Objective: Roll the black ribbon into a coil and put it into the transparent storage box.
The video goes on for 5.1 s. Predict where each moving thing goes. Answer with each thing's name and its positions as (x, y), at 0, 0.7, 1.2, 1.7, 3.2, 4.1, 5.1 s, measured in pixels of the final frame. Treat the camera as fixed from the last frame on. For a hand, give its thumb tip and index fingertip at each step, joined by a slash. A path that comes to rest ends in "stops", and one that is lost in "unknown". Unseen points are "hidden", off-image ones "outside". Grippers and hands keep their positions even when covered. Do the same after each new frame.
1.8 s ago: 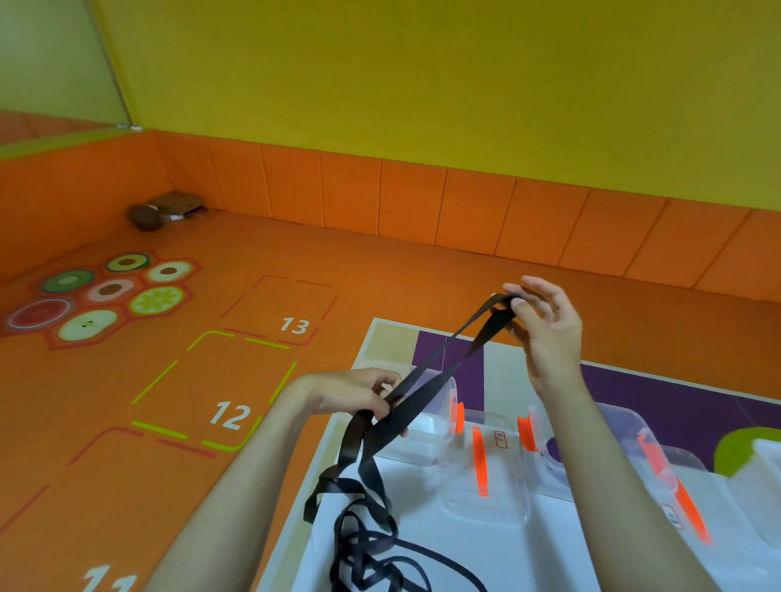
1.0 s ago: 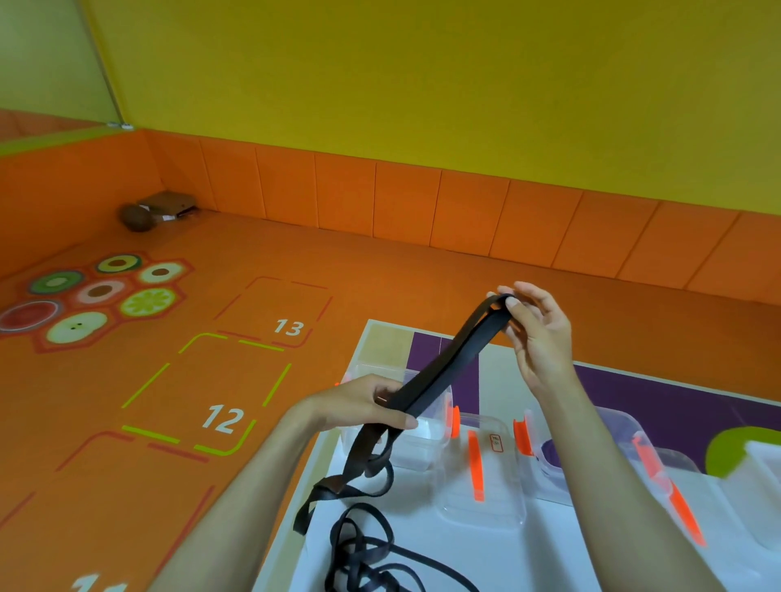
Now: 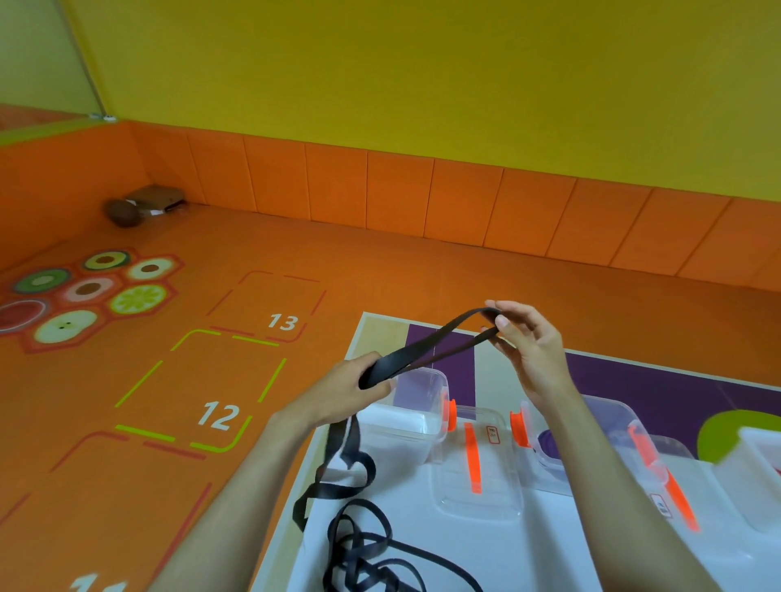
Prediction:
wide black ribbon: (390, 366) (384, 376) (387, 372) (389, 411) (381, 382) (378, 348) (448, 388)
left hand: (395, 381)/(383, 385) (381, 385)/(391, 386) (404, 370)/(380, 385) (425, 381)/(404, 347) (382, 395)/(383, 393) (337, 413)/(328, 416) (315, 443)/(312, 433)
right hand: (498, 323)/(496, 308) (492, 345)/(483, 331) (497, 351)/(492, 356) (401, 345)/(391, 361) (392, 369)/(402, 393) (383, 324)/(389, 348) (491, 342)/(493, 366)

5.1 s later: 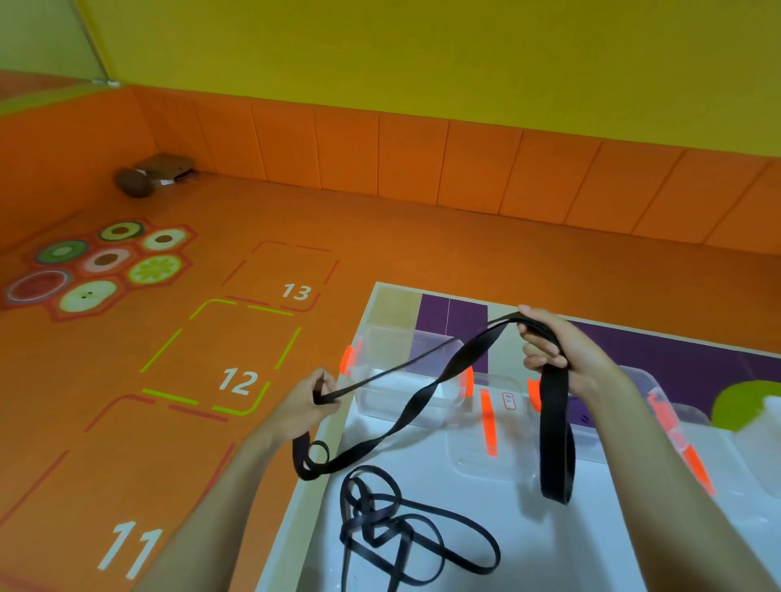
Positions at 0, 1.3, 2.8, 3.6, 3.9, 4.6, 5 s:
wide black ribbon: (470, 353) (422, 414) (393, 312) (394, 325) (400, 347) (489, 377) (503, 349)
left hand: (336, 406)/(333, 396) (448, 349)/(448, 350) (360, 294)/(346, 301) (349, 304)/(332, 313) (354, 335)/(335, 336) (480, 401)/(482, 347) (523, 357)/(508, 356)
right hand: (517, 306)/(519, 330) (442, 323)/(449, 351) (479, 393)/(470, 402) (511, 360)/(507, 367) (519, 361)/(531, 376) (534, 301)/(552, 305) (525, 316)/(536, 319)

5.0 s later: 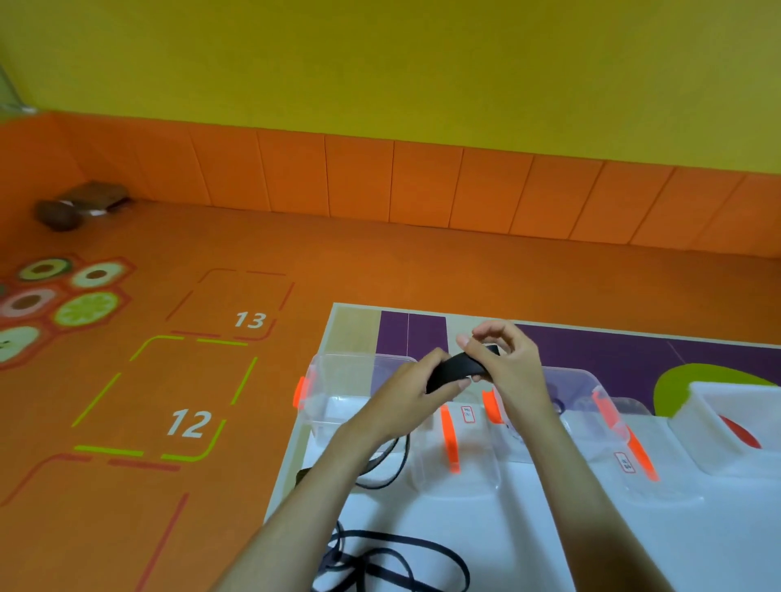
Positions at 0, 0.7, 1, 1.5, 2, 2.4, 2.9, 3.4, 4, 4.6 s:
wide black ribbon: (447, 371) (449, 389) (452, 384) (445, 390) (448, 378) (450, 375) (433, 381) (418, 379) (403, 373) (425, 345)
left hand: (465, 378)/(453, 378) (470, 397)/(454, 377) (466, 390)/(453, 377) (460, 397)/(450, 362) (438, 381)/(446, 363) (435, 377)/(442, 364) (452, 392)/(442, 371) (436, 393)/(431, 375) (424, 384)/(418, 371) (413, 361)/(411, 332)
right hand: (464, 337)/(475, 338) (474, 372)/(494, 354) (473, 379)/(474, 362) (461, 396)/(469, 374) (463, 389)/(468, 366) (463, 388)/(464, 372) (442, 392)/(453, 379) (429, 408)/(424, 373) (418, 389)/(419, 365) (435, 358)/(440, 335)

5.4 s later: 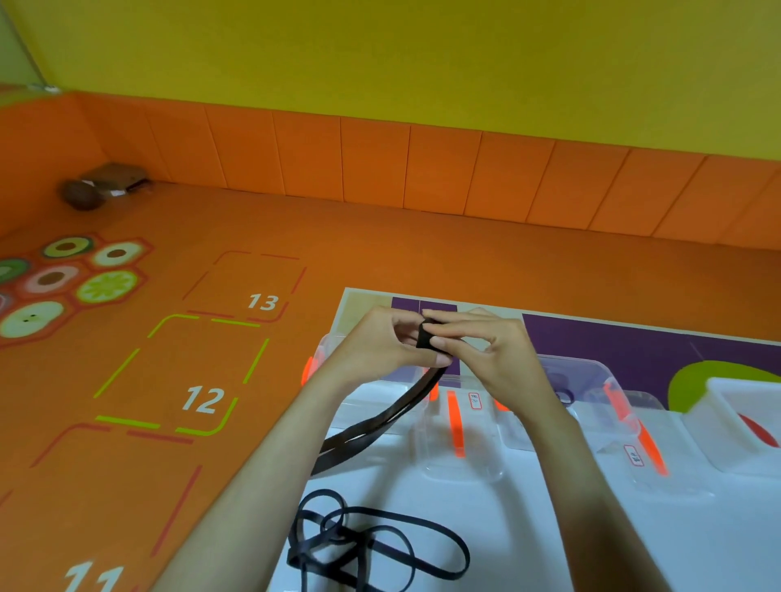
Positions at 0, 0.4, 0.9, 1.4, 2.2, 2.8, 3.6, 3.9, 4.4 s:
wide black ribbon: (432, 338) (430, 339) (431, 323) (444, 335) (440, 336) (423, 330) (405, 327) (406, 337) (411, 340)
left hand: (443, 363)/(436, 348) (442, 360)/(443, 343) (446, 336)/(440, 327) (444, 341)/(443, 325) (433, 338)/(432, 320) (423, 330)/(421, 317) (402, 331)/(400, 315) (406, 347)/(398, 331) (412, 336)/(408, 318)
right hand: (438, 341)/(429, 326) (443, 345)/(438, 338) (439, 346)/(448, 320) (457, 353)/(460, 327) (452, 346)/(448, 317) (437, 341)/(436, 318) (423, 334)/(427, 321) (425, 336)/(421, 319) (429, 343)/(423, 319)

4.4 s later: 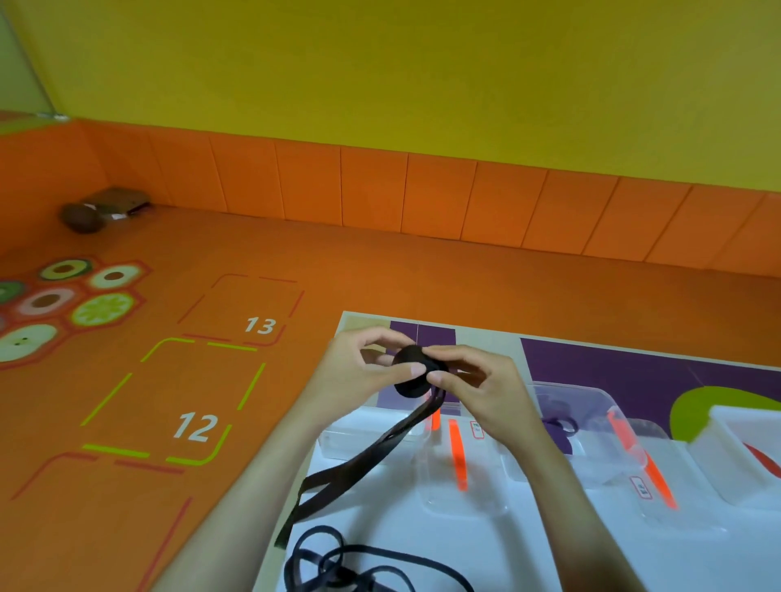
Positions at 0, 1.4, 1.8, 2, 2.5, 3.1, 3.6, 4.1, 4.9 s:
wide black ribbon: (417, 371) (424, 351) (426, 357) (429, 379) (427, 372) (434, 371) (433, 379) (434, 363) (436, 345)
left hand: (418, 368)/(414, 349) (412, 354)/(411, 327) (413, 358)/(408, 350) (426, 378)/(425, 361) (420, 369)/(412, 345) (429, 371)/(425, 346) (430, 375)/(427, 358) (420, 359)/(417, 338) (433, 337)/(430, 320)
right hand: (434, 374)/(428, 350) (440, 373)/(443, 334) (440, 364)/(446, 334) (442, 376)/(443, 355) (443, 384)/(450, 352) (446, 373)/(448, 342) (447, 386)/(450, 364) (454, 366)/(459, 345) (452, 343)/(452, 318)

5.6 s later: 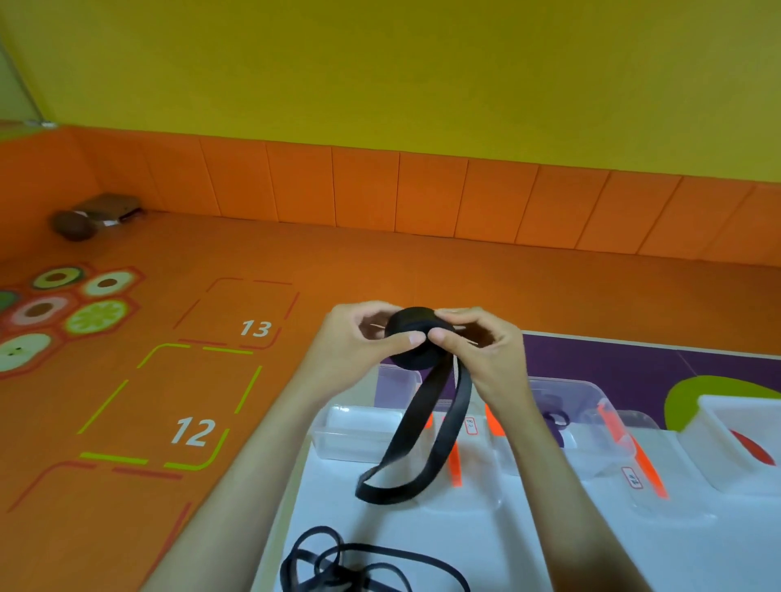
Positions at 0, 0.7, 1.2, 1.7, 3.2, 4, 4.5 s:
wide black ribbon: (419, 339) (429, 341) (409, 370) (418, 346) (391, 351) (377, 327) (330, 334)
left hand: (417, 335)/(416, 319) (421, 341)/(416, 339) (427, 351)/(416, 348) (414, 318)/(409, 323) (399, 323)/(400, 327) (380, 298)/(381, 302) (329, 303)/(331, 307)
right hand: (436, 334)/(438, 318) (453, 342)/(456, 319) (430, 363)/(429, 340) (437, 350)/(441, 325) (419, 399)/(424, 356) (405, 477)/(406, 455) (454, 450)/(453, 454)

